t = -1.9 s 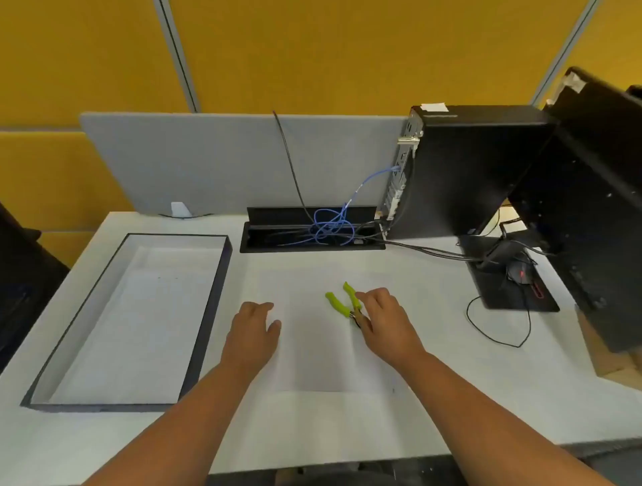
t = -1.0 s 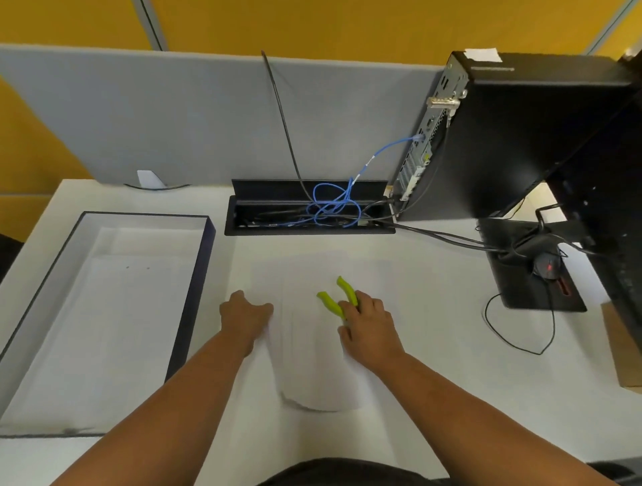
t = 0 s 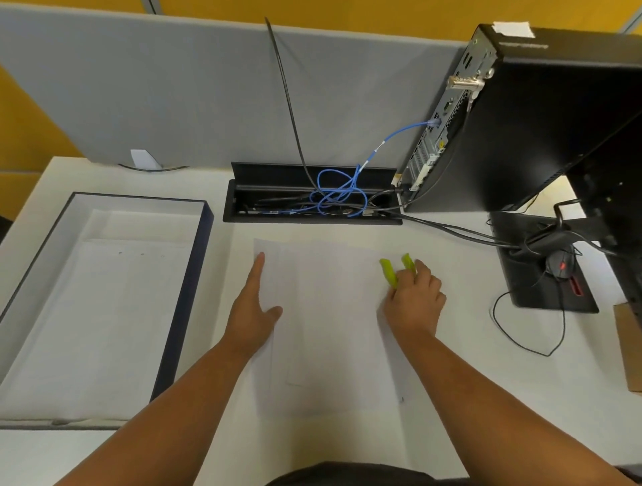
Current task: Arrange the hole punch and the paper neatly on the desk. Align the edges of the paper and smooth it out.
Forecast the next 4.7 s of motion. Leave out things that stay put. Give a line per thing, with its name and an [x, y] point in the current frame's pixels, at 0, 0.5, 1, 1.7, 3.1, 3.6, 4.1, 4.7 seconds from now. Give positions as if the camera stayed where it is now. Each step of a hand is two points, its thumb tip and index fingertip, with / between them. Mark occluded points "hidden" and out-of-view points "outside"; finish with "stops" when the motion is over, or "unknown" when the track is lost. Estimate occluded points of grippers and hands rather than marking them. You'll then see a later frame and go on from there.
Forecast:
green-handled hole punch: [403, 282] [403, 291] [399, 295] [410, 296] stops
stack of white paper sheets: [323, 326] [315, 327] [319, 331] [322, 334] [318, 344] [319, 344] [316, 342] [322, 341]
left hand: [283, 305]/[260, 256] [278, 304]/[275, 277] [279, 304]/[276, 281] [292, 313]/[277, 278] [287, 312]/[282, 292] [286, 307]/[285, 293] [280, 299]/[257, 268] [277, 289]/[281, 275]
right hand: [400, 294]/[402, 283] [327, 322]/[324, 301] [385, 305]/[379, 280] [379, 289]/[370, 271] [310, 264]/[307, 264] [306, 265]/[304, 256] [306, 262]/[304, 263] [295, 255]/[292, 255]

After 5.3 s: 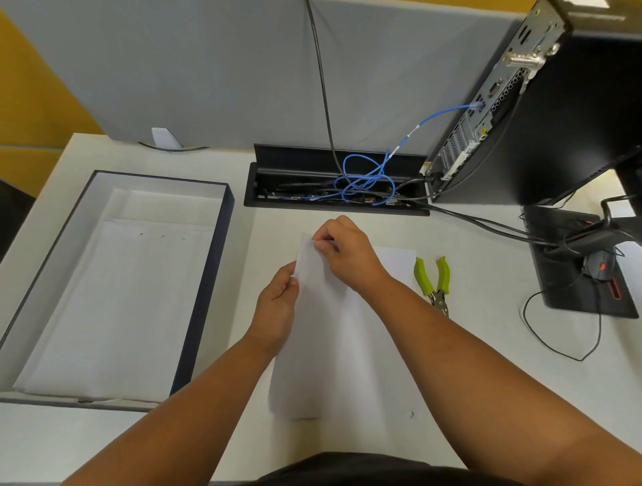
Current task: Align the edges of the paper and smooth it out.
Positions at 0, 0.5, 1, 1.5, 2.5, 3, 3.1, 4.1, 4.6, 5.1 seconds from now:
stack of white paper sheets: [347, 329] [343, 334] [344, 337] [326, 334] [335, 331] [335, 337] [335, 339] [333, 333] [337, 327] [338, 333]
left hand: [294, 274]/[306, 263] [308, 280]/[308, 271] [303, 279]/[305, 270] [272, 276]/[283, 278] [290, 269]/[276, 246] [291, 271]/[280, 242] [290, 270]/[281, 244] [294, 264]/[279, 244] [293, 269]/[274, 249] [292, 273]/[282, 255]
right hand: [318, 242]/[315, 243] [316, 242]/[312, 237] [315, 248]/[305, 239] [376, 250]/[368, 250] [379, 269]/[376, 264] [377, 259]/[369, 248] [378, 259]/[369, 250] [385, 258]/[377, 250] [380, 267]/[386, 249] [388, 263]/[385, 238]

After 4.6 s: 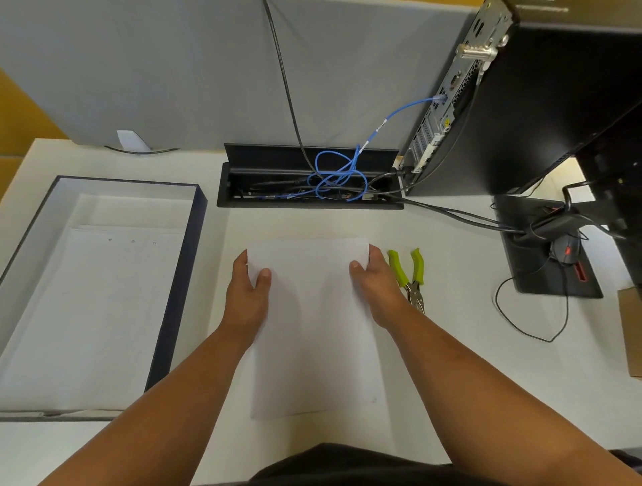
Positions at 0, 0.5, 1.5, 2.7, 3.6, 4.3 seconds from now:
stack of white paper sheets: [314, 323] [315, 329] [316, 336] [316, 339] stops
left hand: [267, 267]/[247, 248] [266, 271]/[256, 254] [269, 265]/[259, 246] [263, 270]/[258, 250] [262, 271]/[260, 255] [267, 268]/[268, 253]
right hand: [354, 262]/[361, 244] [362, 257]/[358, 233] [362, 250]/[351, 247] [370, 260]/[357, 253] [367, 255]/[359, 251] [364, 258]/[350, 250]

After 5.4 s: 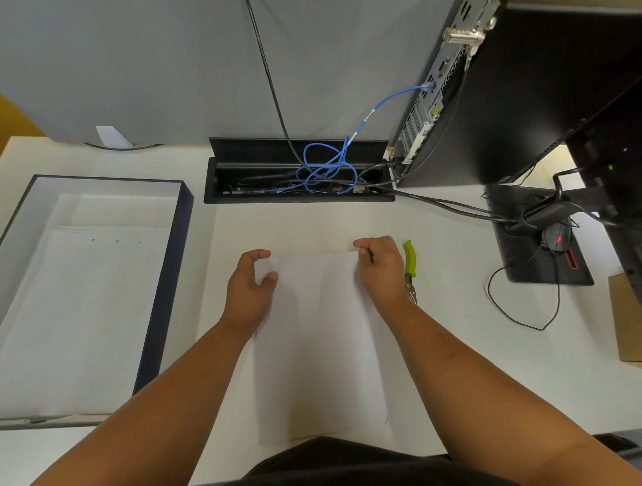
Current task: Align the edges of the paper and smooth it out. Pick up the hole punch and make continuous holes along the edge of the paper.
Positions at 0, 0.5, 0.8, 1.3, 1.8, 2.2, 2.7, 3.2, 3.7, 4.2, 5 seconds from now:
green-handled hole punch: [409, 274] [386, 259] [347, 251] [326, 246] [314, 236] [311, 240] [307, 241] [305, 239] [305, 241] [306, 245] [300, 244]
stack of white paper sheets: [319, 343] [319, 346] [314, 347] [312, 347] [309, 351] [310, 352] [307, 354] [307, 354] [308, 355] [324, 361] [324, 364]
left hand: [274, 271]/[268, 252] [275, 272]/[268, 251] [275, 272]/[271, 254] [277, 273]/[273, 256] [280, 276]/[277, 260] [281, 277]/[279, 262] [281, 279]/[281, 263] [282, 280]/[281, 265] [282, 279]/[281, 265] [303, 285]/[295, 275] [304, 286]/[299, 279]
right hand: [367, 251]/[355, 245] [374, 252]/[395, 231] [357, 234]/[349, 227] [333, 216]/[327, 211] [323, 211]/[317, 203] [314, 216]/[311, 208] [306, 217]/[305, 218] [304, 217]/[303, 215] [303, 221]/[303, 218] [299, 232]/[301, 233] [291, 231]/[291, 232]

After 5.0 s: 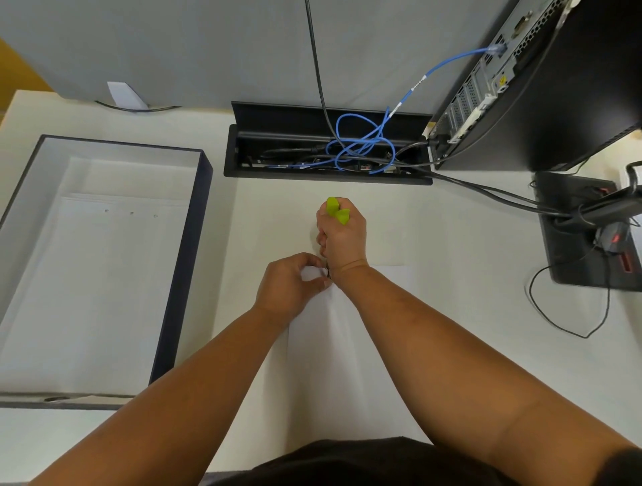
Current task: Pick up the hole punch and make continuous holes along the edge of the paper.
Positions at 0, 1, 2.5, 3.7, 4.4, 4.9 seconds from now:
green-handled hole punch: [334, 230] [333, 229] [368, 246] [363, 251] stops
stack of white paper sheets: [349, 359] [350, 361] [354, 372] stops
left hand: [331, 274]/[326, 267] [331, 272]/[325, 267] [330, 277]/[325, 275] [326, 281]/[323, 281] [328, 285]/[331, 277] [356, 291]/[345, 294]
right hand: [321, 214]/[321, 215] [318, 225]/[321, 216] [362, 215]/[375, 214] [357, 226]/[354, 217] [353, 232]/[354, 232] [348, 238]/[347, 235]

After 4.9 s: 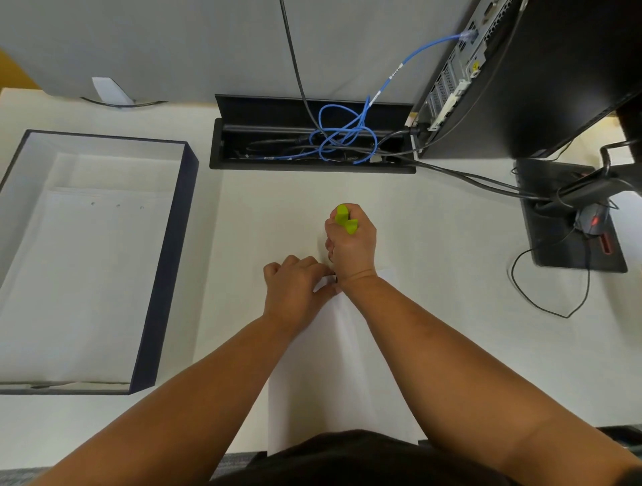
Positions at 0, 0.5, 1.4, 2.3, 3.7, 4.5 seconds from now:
green-handled hole punch: [342, 236] [338, 235] [350, 243] [360, 240] [364, 235] [362, 233]
left hand: [340, 276]/[331, 280] [338, 277]/[326, 286] [330, 266]/[331, 272] [327, 266]/[327, 272] [362, 273]/[354, 272] [360, 273]/[350, 279]
right hand: [330, 223]/[329, 220] [326, 230]/[327, 223] [333, 221]/[332, 214] [343, 229]/[341, 216] [351, 215]/[354, 212] [349, 221]/[351, 213]

